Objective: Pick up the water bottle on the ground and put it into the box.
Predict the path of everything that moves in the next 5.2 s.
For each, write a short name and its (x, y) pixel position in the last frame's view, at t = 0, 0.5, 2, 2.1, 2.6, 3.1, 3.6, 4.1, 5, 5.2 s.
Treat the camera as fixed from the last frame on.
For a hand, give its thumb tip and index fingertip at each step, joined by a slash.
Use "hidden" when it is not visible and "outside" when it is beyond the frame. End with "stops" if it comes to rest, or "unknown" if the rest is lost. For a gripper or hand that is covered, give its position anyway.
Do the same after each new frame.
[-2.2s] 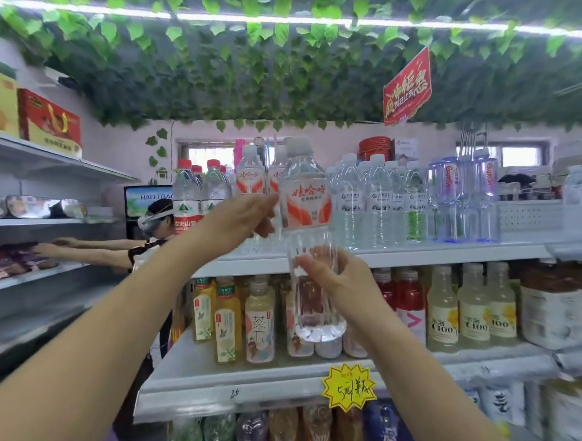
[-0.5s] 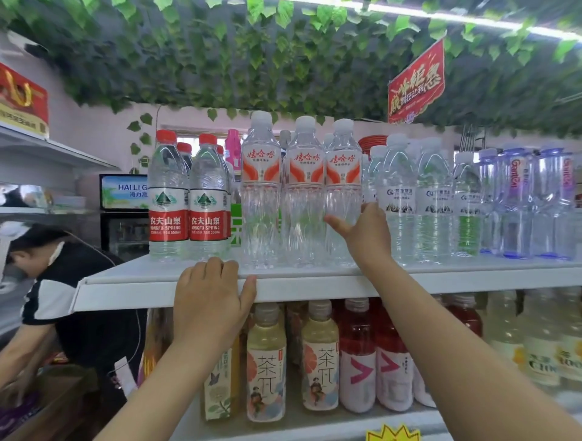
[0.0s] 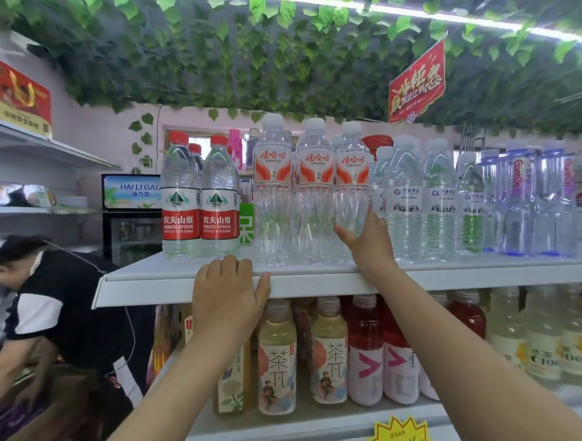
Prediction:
left hand: (260, 272)/(242, 282) (265, 297)/(244, 265) unknown
right hand: (335, 223)/(369, 203) (348, 258)/(358, 238) unknown

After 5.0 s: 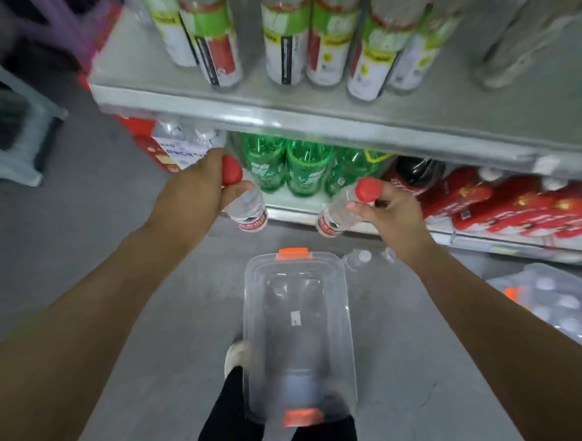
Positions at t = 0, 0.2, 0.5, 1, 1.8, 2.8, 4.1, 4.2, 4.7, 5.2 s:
red-capped Nongfu Spring water bottle: (346, 209) (395, 158) hidden hidden hidden hidden hidden hidden hidden hidden
red-capped Nongfu Spring water bottle: (242, 198) (180, 133) hidden hidden hidden hidden hidden hidden hidden hidden
left hand: (251, 179)/(227, 158) (171, 59)/(115, 19) unknown
right hand: (346, 207)/(350, 193) (395, 138)/(402, 108) unknown

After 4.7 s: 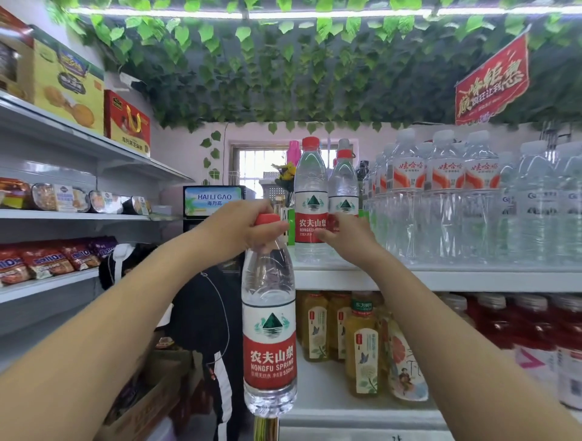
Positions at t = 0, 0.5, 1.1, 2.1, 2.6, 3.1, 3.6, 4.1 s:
red-capped Nongfu Spring water bottle: (269, 316) (327, 278) (362, 284) (352, 198) (346, 199) (348, 199) (349, 204) (349, 204)
left hand: (291, 221)/(279, 228) (345, 169)/(324, 182) (364, 185)/(352, 196) (318, 268)/(302, 270) (319, 267)/(304, 269) (318, 267)/(302, 272) (322, 265)/(305, 258) (372, 293)/(345, 279)
right hand: (312, 228)/(321, 224) (347, 337)/(331, 291) (359, 316)/(355, 295) (341, 218)/(347, 212) (341, 220)/(344, 220) (343, 224)/(344, 227) (345, 243)/(350, 241) (464, 282)/(456, 244)

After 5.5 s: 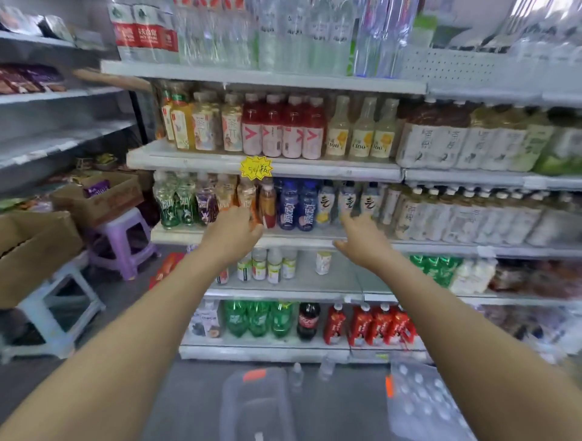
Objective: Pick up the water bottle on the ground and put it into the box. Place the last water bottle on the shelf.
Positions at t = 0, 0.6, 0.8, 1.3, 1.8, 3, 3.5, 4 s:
white-capped water bottle with white mountain label: (326, 368) (326, 368) (326, 368) (326, 368) (326, 368) (337, 363) (342, 300) (377, 228)
white-capped water bottle with white mountain label: (296, 376) (296, 376) (296, 376) (296, 376) (296, 376) (302, 362) (304, 298) (328, 220)
left hand: (259, 223)/(247, 224) (300, 288)/(292, 286) (304, 304)/(297, 304) (304, 349)/(297, 353) (305, 366)/(295, 359) (304, 346)/(296, 347) (306, 277)/(299, 276) (337, 177)/(326, 182)
right hand: (334, 236)/(343, 219) (356, 294)/(359, 288) (354, 307)/(358, 303) (342, 348)/(344, 338) (334, 382)/(341, 373) (332, 367)/(336, 362) (338, 306)/(339, 299) (370, 234)/(373, 222)

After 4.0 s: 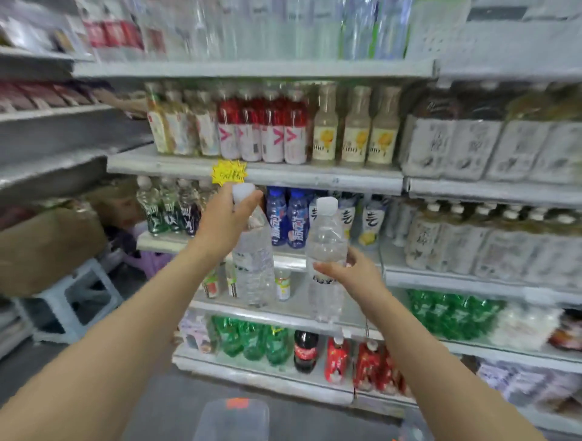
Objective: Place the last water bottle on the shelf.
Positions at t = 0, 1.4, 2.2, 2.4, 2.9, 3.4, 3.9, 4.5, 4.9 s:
white-capped water bottle with white mountain label: (326, 260) (279, 28) (297, 11) (293, 10) stops
white-capped water bottle with white mountain label: (252, 246) (163, 60) (224, 62) (229, 61) (228, 57) (242, 46) (260, 48) (311, 10) outside
left hand: (258, 188)/(249, 195) outside/(151, 4) outside/(226, 6) outside/(232, 2) outside outside outside (278, 58)/(272, 60) (280, 68)/(272, 72)
right hand: (314, 267)/(324, 251) (260, 7)/(299, 12) outside/(315, 3) outside/(305, 9) (283, 25)/(309, 23) (257, 26)/(267, 27) (247, 53)/(261, 41) (294, 2)/(318, 12) outside/(329, 1)

